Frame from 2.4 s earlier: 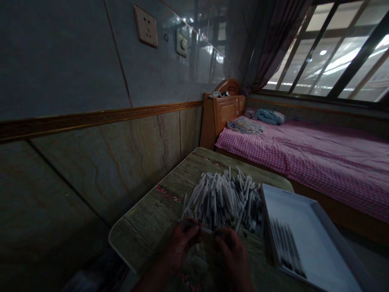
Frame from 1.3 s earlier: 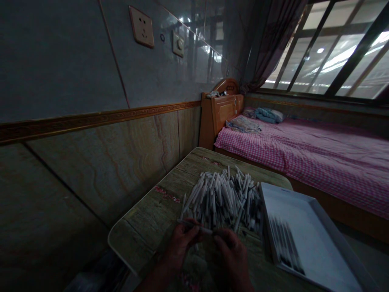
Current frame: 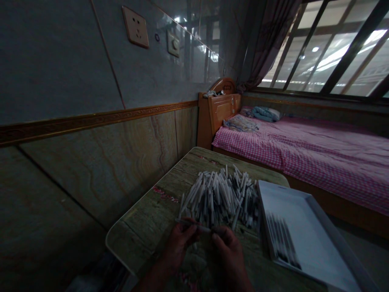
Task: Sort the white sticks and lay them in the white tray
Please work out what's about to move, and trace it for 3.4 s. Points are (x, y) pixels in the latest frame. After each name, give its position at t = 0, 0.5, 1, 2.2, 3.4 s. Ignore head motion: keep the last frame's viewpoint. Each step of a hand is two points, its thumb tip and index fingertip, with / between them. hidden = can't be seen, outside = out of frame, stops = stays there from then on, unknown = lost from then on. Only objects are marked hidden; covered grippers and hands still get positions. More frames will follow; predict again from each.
white pen-like stick: (201, 228) (202, 228) (201, 227) (202, 229) (205, 235)
left hand: (197, 225)/(192, 223) (197, 226)/(193, 223) (196, 225)/(192, 222) (199, 226)/(195, 226) (201, 231)/(197, 230)
right hand: (212, 235)/(213, 235) (212, 236)/(213, 236) (215, 232)/(214, 232) (213, 235)/(212, 235) (215, 238)/(212, 246)

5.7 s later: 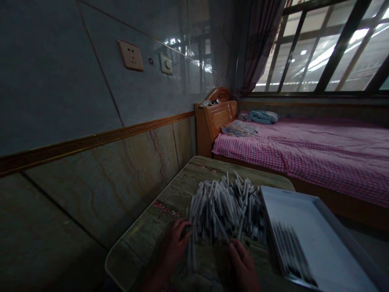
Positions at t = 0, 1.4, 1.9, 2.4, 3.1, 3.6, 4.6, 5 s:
white pen-like stick: (222, 231) hidden (210, 236) (206, 238) (203, 239) (204, 245) (287, 226) (308, 249)
left hand: (189, 231)/(193, 226) (197, 182)/(192, 185) (188, 224)/(187, 221) (190, 226)/(187, 224) (191, 227)/(189, 225) (194, 229)/(191, 227) (183, 223)/(180, 216) (187, 225)/(184, 220)

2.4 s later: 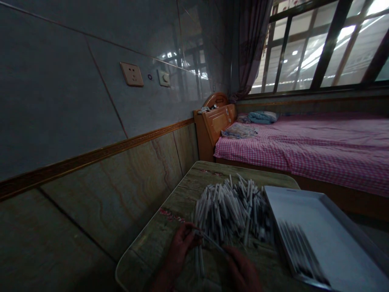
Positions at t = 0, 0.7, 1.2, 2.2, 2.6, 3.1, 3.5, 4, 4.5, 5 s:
white pen-like stick: (213, 243) (210, 243) (211, 249) (293, 224) (318, 248) hidden hidden hidden hidden hidden
white pen-like stick: hidden hidden hidden hidden hidden hidden hidden hidden (197, 232) (184, 228)
left hand: (196, 231)/(194, 229) (197, 231)/(195, 230) (200, 233)/(197, 232) (189, 227)/(186, 222) (194, 230)/(190, 226) (193, 230)/(191, 225) (193, 229)/(192, 225) (194, 230)/(194, 227) (203, 240)/(206, 242) (191, 226)/(194, 234)
right hand: (225, 257)/(220, 249) (223, 259)/(219, 252) (221, 261)/(216, 265) (302, 245)/(300, 248) (328, 261)/(329, 268) (310, 248)/(307, 250) (243, 216)/(244, 219) (242, 220)/(244, 225) (210, 257)/(207, 259) (225, 237)/(221, 238)

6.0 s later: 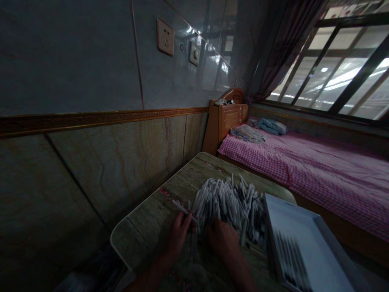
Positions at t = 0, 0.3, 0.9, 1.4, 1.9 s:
left hand: (193, 213)/(193, 216) (186, 208)/(187, 212) (185, 207)/(186, 212) (196, 217)/(196, 219) (191, 212)/(188, 212)
right hand: (215, 228)/(213, 230) (214, 242)/(208, 243) (212, 256)/(205, 254) (218, 249)/(210, 244) (219, 279)/(209, 275)

